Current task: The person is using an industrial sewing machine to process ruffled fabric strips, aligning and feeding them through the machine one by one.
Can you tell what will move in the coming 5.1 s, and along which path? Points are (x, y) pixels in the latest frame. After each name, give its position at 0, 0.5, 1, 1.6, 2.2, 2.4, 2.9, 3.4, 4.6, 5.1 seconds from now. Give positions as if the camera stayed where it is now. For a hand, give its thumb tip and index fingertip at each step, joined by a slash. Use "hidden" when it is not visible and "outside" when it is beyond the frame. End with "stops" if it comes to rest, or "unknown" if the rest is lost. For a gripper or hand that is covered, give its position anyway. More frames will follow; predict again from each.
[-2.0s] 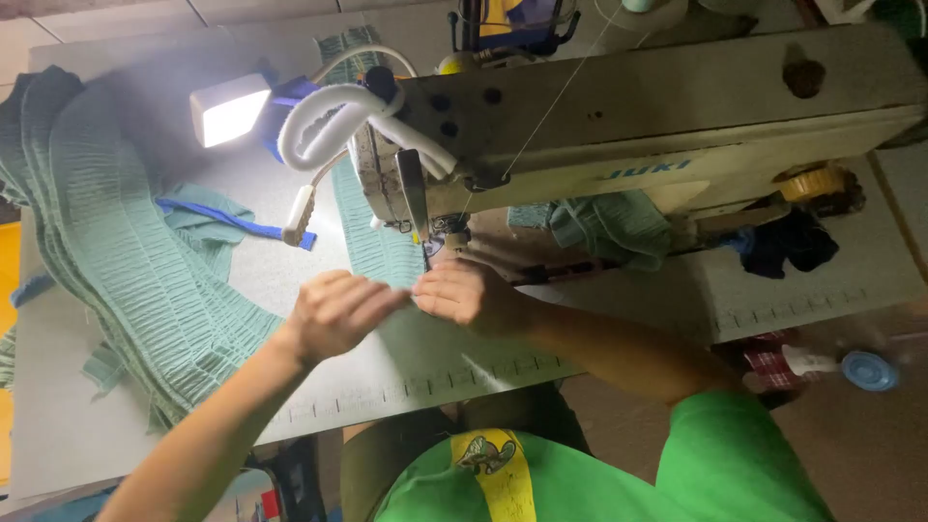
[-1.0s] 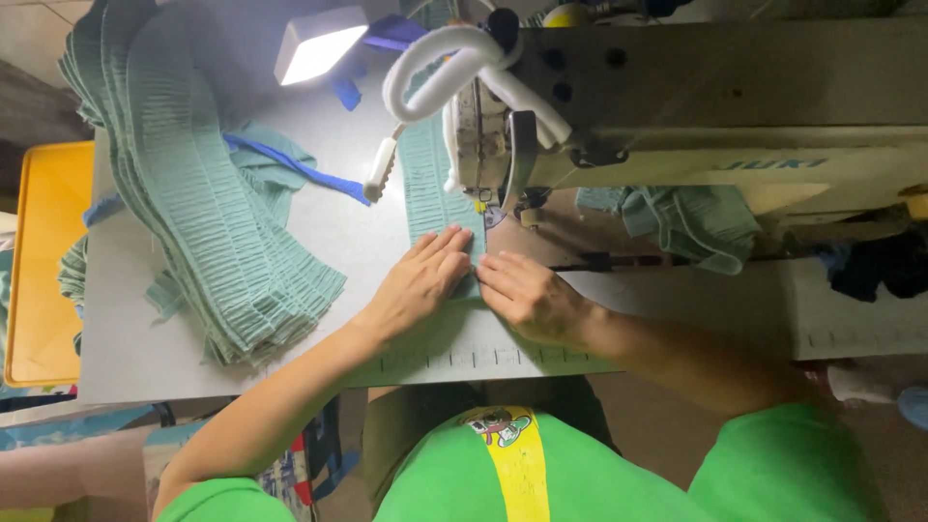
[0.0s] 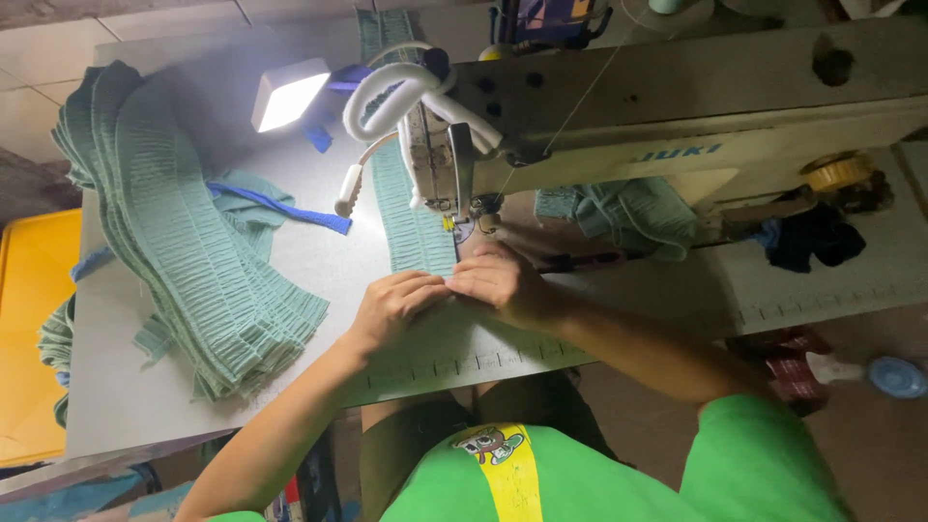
mint green ruffled fabric strip: (403, 210) (404, 208) (410, 219) (399, 193) (393, 174) (390, 162) (389, 156) (387, 152) (383, 135) (383, 135)
mint green ruffled fabric strip: (186, 239) (186, 239) (186, 239) (186, 239) (186, 239) (186, 239) (186, 239) (186, 239) (176, 220) (175, 229)
left hand: (443, 293)/(447, 294) (444, 289)/(445, 288) (419, 309)/(420, 303) (445, 249)/(444, 234) (440, 238)/(440, 227) (437, 224)/(437, 211) (437, 234)/(439, 211) (436, 227)/(436, 208) (220, 324)/(170, 324) (215, 343)/(173, 340)
right hand: (458, 295)/(446, 288) (459, 286)/(452, 288) (459, 298)/(453, 300) (455, 275)/(447, 274) (468, 246)/(455, 238) (458, 248)/(449, 235) (452, 248)/(447, 233) (432, 267)/(431, 266) (267, 331)/(268, 313) (274, 326)/(260, 309)

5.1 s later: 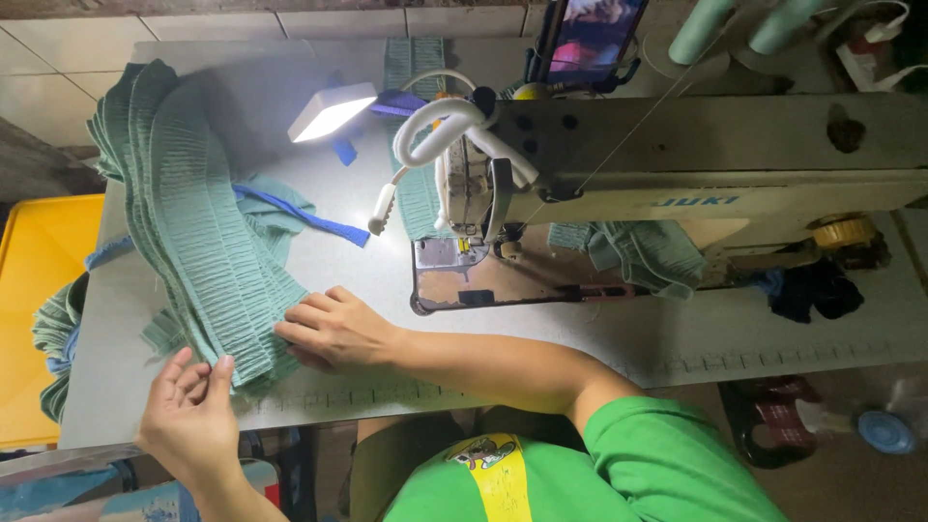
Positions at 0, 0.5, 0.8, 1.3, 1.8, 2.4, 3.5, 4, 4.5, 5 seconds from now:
mint green ruffled fabric strip: (200, 239) (202, 238) (203, 238) (200, 235) (201, 233) (267, 248) (422, 335) (453, 399) (445, 382) (443, 372)
left hand: (229, 358)/(187, 352) (238, 353)/(186, 348) (223, 355)/(204, 338) (234, 341)/(224, 327) (235, 339)/(215, 316) (315, 368)/(283, 391) (420, 290)/(432, 277) (447, 348)/(443, 329) (427, 268)/(421, 253) (448, 295)/(448, 289)
right hand: (290, 345)/(278, 328) (293, 351)/(275, 336) (294, 353)/(277, 338) (294, 354)/(281, 337) (297, 350)/(289, 340) (284, 349)/(303, 357) (469, 443)/(466, 426) (470, 478)/(473, 471) (470, 456)/(490, 470) (504, 400)/(509, 400)

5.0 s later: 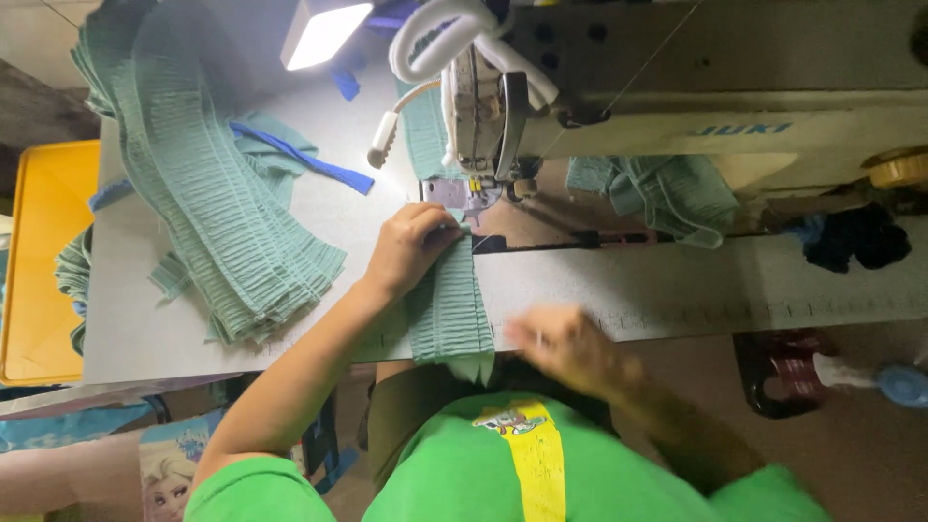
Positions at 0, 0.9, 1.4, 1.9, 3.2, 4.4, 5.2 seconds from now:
mint green ruffled fabric strip: (450, 312) (452, 302) stops
left hand: (456, 232)/(455, 226) (445, 226)/(455, 218) (439, 223)/(454, 198) (439, 207)/(451, 200) (449, 211)/(456, 198) (446, 214)/(447, 212) (445, 217)/(445, 217)
right hand: (510, 337)/(515, 337) (700, 361)/(678, 369) (562, 362)/(573, 379) (458, 257)/(453, 237) (446, 348)/(422, 347) (458, 380)/(445, 387) (456, 373)/(441, 381)

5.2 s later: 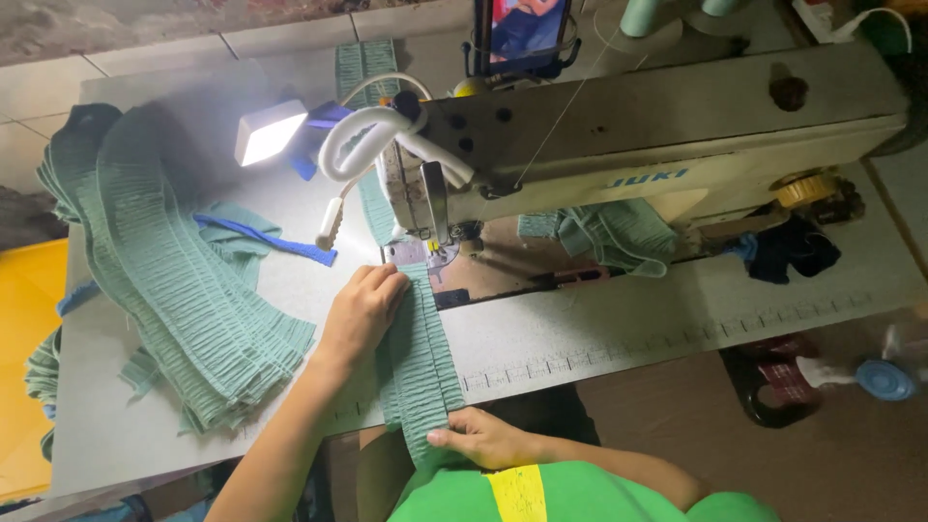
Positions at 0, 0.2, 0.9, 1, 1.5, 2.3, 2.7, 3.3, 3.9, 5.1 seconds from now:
left hand: (402, 286)/(402, 285) (399, 287)/(400, 285) (410, 284)/(408, 279) (409, 278)/(405, 276) (410, 283)/(407, 281) (406, 285)/(404, 285) (408, 279)/(401, 281) (417, 269)/(411, 274) (416, 274)/(409, 271) (426, 287)/(430, 276)
right hand: (429, 439)/(416, 448) (431, 438)/(442, 454) (430, 441)/(421, 449) (430, 439)/(421, 446) (428, 439)/(426, 449) (428, 440)/(425, 447) (422, 453)/(427, 464) (425, 450)/(429, 465) (471, 462)/(485, 465) (429, 320)/(431, 284)

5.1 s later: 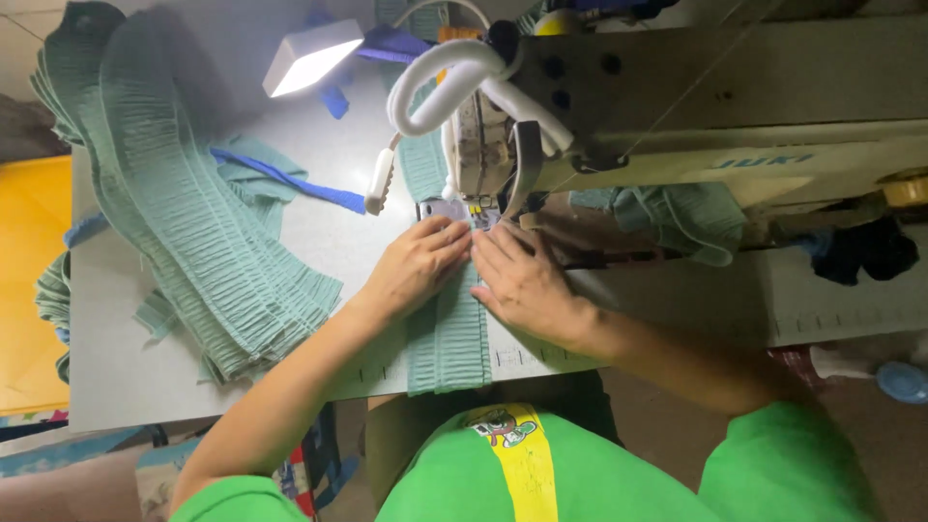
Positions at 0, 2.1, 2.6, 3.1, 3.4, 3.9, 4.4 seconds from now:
mint green ruffled fabric strip: (448, 325) (459, 318) (463, 317) (464, 318) (468, 313) stops
left hand: (468, 252)/(472, 239) (457, 286)/(442, 262) (460, 287)/(445, 263) (452, 359)/(459, 332) (466, 364)/(450, 309) (464, 285)/(449, 289) (469, 282)/(451, 293)

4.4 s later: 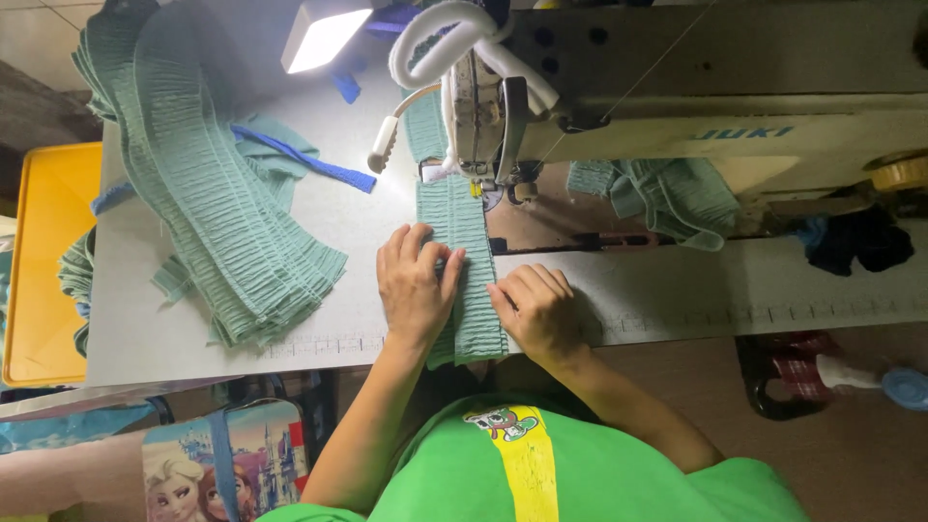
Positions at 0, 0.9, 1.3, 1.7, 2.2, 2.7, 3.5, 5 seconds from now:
mint green ruffled fabric strip: (461, 276) (452, 263) (453, 263) (457, 266) (454, 263) (453, 262) (453, 260) (450, 251)
left hand: (460, 250)/(444, 261) (462, 215)/(461, 186) (456, 220)/(450, 197) (465, 275)/(452, 236) (463, 277)/(450, 236) (454, 267)/(438, 241) (458, 268)/(433, 274) (442, 262)/(431, 271)
right hand: (488, 285)/(502, 295) (471, 270)/(474, 235) (470, 261)/(471, 234) (469, 294)/(482, 227) (514, 375)/(531, 311) (527, 358)/(528, 349) (476, 293)/(491, 297) (475, 293)/(486, 299)

